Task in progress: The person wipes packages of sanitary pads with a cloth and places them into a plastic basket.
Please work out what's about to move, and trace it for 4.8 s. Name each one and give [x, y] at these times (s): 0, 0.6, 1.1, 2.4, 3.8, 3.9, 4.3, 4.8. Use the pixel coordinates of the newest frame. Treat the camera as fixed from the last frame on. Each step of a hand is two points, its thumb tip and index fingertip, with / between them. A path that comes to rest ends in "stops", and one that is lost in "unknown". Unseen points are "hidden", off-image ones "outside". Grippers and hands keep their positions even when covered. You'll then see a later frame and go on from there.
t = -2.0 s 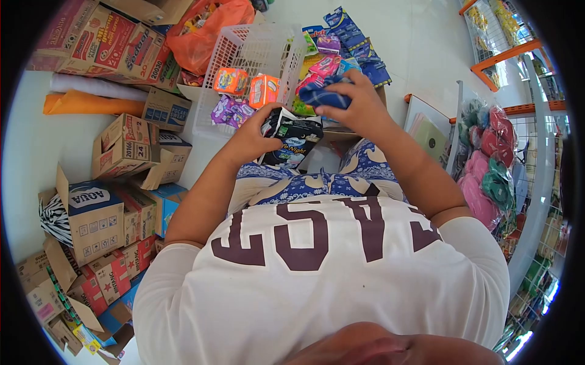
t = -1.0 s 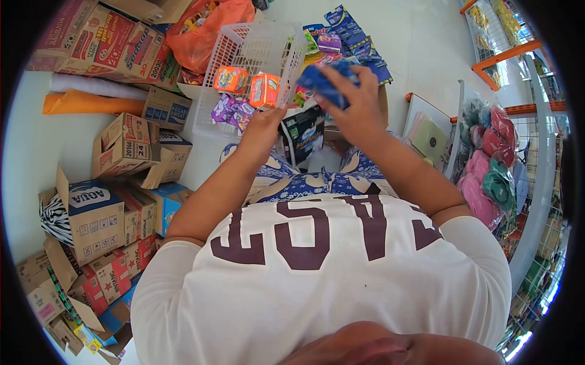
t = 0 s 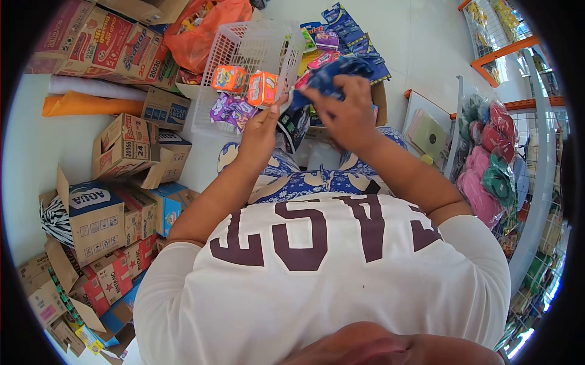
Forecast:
dark blue plaid cloth: [331, 78] [320, 88] [315, 98] [296, 108] [316, 82] [324, 84] [319, 95] [330, 88]
black sanitary pad pack: [293, 126] [291, 135] [290, 142] [278, 99] [292, 118] [289, 119] [287, 118] [272, 109]
left hand: [274, 104]/[287, 99] [269, 104]/[287, 100] [271, 97]/[290, 97] [262, 116]/[285, 111] [294, 145]/[279, 86] [289, 142]/[275, 94] [290, 137]/[274, 94] [275, 132]/[255, 92]
right hand: [323, 106]/[306, 93] [310, 123]/[293, 115] [307, 118]/[310, 97] [294, 144]/[282, 138] [323, 100]/[311, 78] [333, 113]/[305, 105] [330, 118]/[308, 117] [336, 112]/[315, 107]

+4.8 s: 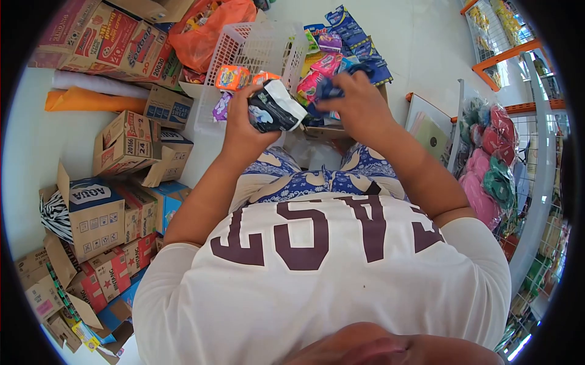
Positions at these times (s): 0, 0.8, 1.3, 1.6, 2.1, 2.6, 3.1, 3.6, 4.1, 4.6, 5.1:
dark blue plaid cloth: [333, 88] [321, 105] [333, 88] [328, 94] [302, 98] [308, 96] [363, 108] [341, 87] hidden hidden hidden
black sanitary pad pack: [275, 108] [274, 110] [283, 111] [290, 105] [282, 114] [273, 103] [232, 88] [210, 95] [210, 95] [188, 79] [190, 82]
white plastic basket: [253, 78] [253, 78] [253, 78] [253, 78] [253, 78] [253, 78] [253, 78] [253, 78] [246, 72] [227, 73] [228, 73]
left hand: [278, 130]/[259, 90] [280, 133]/[261, 91] [282, 129]/[268, 90] [283, 127]/[254, 85] [270, 101]/[290, 98] [260, 97]/[276, 92] [218, 100]/[194, 107] [215, 130]/[216, 135] [210, 124]/[205, 121] [178, 109]/[178, 109] [204, 134]/[203, 133]
right hand: [339, 112]/[318, 107] [335, 119]/[316, 116] [320, 105]/[332, 81] [318, 112]/[322, 98] [302, 126]/[293, 115] [309, 124]/[293, 121] [362, 117]/[357, 110] [331, 98]/[338, 90] [329, 99]/[338, 96] [331, 98]/[337, 96] [334, 99]/[336, 99]

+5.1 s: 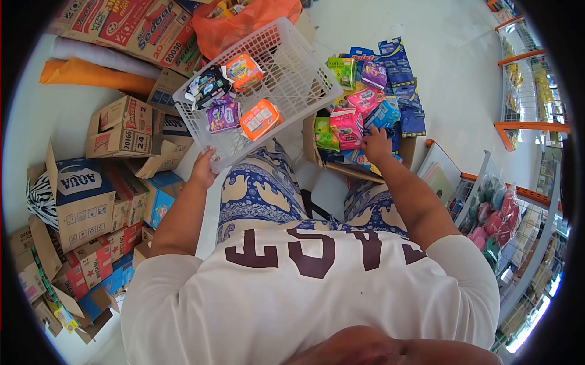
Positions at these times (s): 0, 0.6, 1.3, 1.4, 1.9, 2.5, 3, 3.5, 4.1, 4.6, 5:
dark blue plaid cloth: hidden hidden hidden hidden hidden hidden hidden [342, 182] [369, 146] [355, 144] [361, 152]
large pink sanitary pad pack: [347, 128] [370, 158] [375, 165] [375, 164] [351, 161] [347, 167] [345, 171] [307, 186] [319, 189] [319, 197] [324, 175]
left hand: [213, 148]/[212, 145] [219, 151]/[207, 140] [220, 154]/[214, 146] [220, 154]/[215, 145] [233, 158]/[221, 148] [225, 160]/[222, 152] [233, 163]/[225, 149] [301, 174]/[298, 163] [310, 196]/[303, 156] [313, 208]/[310, 162] [311, 182]/[287, 145]
right hand: [363, 144]/[364, 144] [375, 173]/[378, 173] [377, 176]/[380, 177] [376, 174]/[378, 175] [357, 173]/[359, 172] [355, 179]/[357, 178] [354, 180]/[356, 180] [332, 192]/[335, 187] [360, 165]/[351, 151] [352, 158]/[356, 143] [345, 171]/[349, 160]

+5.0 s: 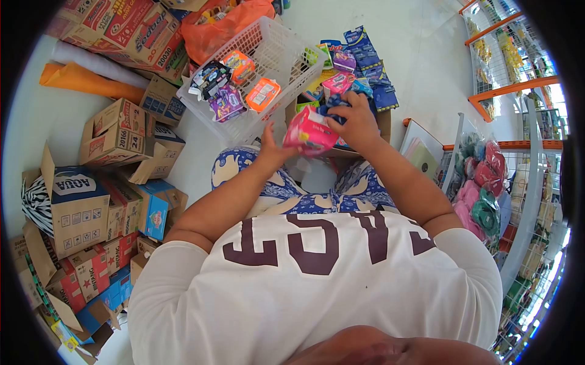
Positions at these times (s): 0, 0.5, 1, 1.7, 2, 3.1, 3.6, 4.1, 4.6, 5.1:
dark blue plaid cloth: [338, 105] [297, 127] [311, 111] [334, 101] [338, 112] [318, 100] [312, 108] [299, 136] [313, 120] [315, 112]
large pink sanitary pad pack: [310, 133] [282, 118] [286, 121] [307, 143] [309, 140] [298, 147] [298, 149] [287, 139] [293, 140] [287, 143]
left hand: [300, 147]/[274, 119] [274, 124]/[293, 128] [279, 127]/[291, 126] [306, 164]/[303, 131] [305, 160]/[301, 122] [303, 149]/[290, 125] [303, 151]/[290, 127] [287, 130]/[286, 126] [287, 130]/[285, 126] [264, 124]/[296, 126]
right hand: [328, 124]/[330, 114] [292, 159]/[289, 154] [309, 140]/[295, 131] [339, 111]/[328, 98] [334, 116]/[331, 109] [308, 131]/[302, 123] [310, 133]/[301, 127] [302, 164]/[296, 162] [313, 132]/[312, 120] [321, 130]/[325, 116]

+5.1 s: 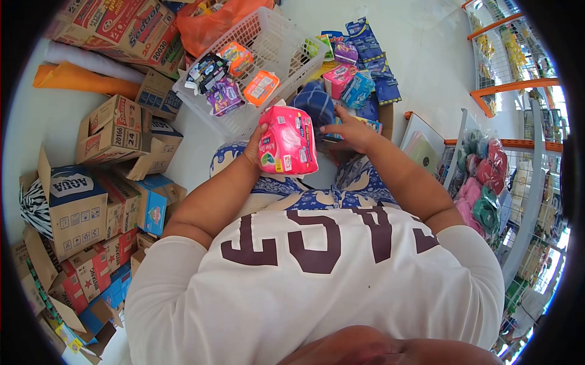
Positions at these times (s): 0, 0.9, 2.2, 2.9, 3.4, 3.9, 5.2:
dark blue plaid cloth: [316, 107] [317, 127] [326, 117] [340, 123] [367, 101] [363, 103] [314, 122]
large pink sanitary pad pack: [288, 140] [278, 146] [295, 132] [273, 108] [242, 74] [265, 46] [275, 51]
light blue sanitary pad pack: [358, 89] [358, 89] [358, 89] [358, 89] [360, 83] [358, 81] [301, 143]
left hand: [264, 120]/[297, 121] [257, 122]/[301, 123] [273, 114]/[297, 119] [251, 97]/[282, 92] [228, 108]/[241, 113] [238, 47]/[253, 43] [301, 148]/[292, 117]
right hand: [323, 125]/[326, 110] [328, 129]/[310, 128] [324, 113]/[321, 105] [337, 127]/[338, 114] [363, 110]/[370, 91] [365, 110]/[361, 97] [325, 139]/[311, 122]

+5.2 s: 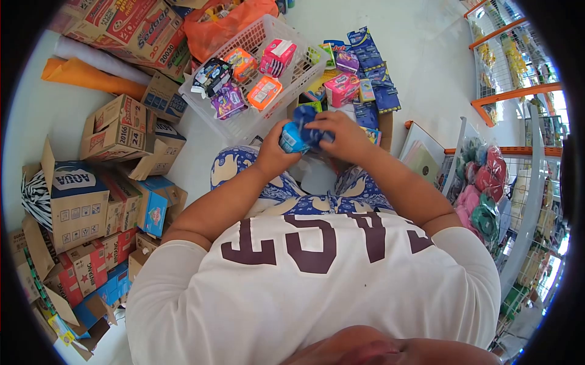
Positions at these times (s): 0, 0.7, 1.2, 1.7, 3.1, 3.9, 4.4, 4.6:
dark blue plaid cloth: [313, 127] [325, 110] [324, 121] [332, 114] [323, 113] [302, 146] [311, 132] [317, 121]
light blue sanitary pad pack: [293, 140] [308, 148] [303, 155] [297, 148] [290, 138] [273, 126] stops
left hand: [299, 153]/[291, 122] [302, 165]/[306, 132] [306, 159]/[305, 135] [300, 140]/[297, 126] [284, 134]/[300, 130] [262, 116]/[275, 117] [256, 113]/[275, 114] [257, 116]/[280, 117]
right hand: [323, 144]/[310, 127] [324, 135]/[324, 119] [328, 145]/[320, 129] [335, 132]/[327, 119] [322, 120]/[322, 105] [312, 160]/[298, 149] [317, 151]/[303, 140] [329, 135]/[321, 120]

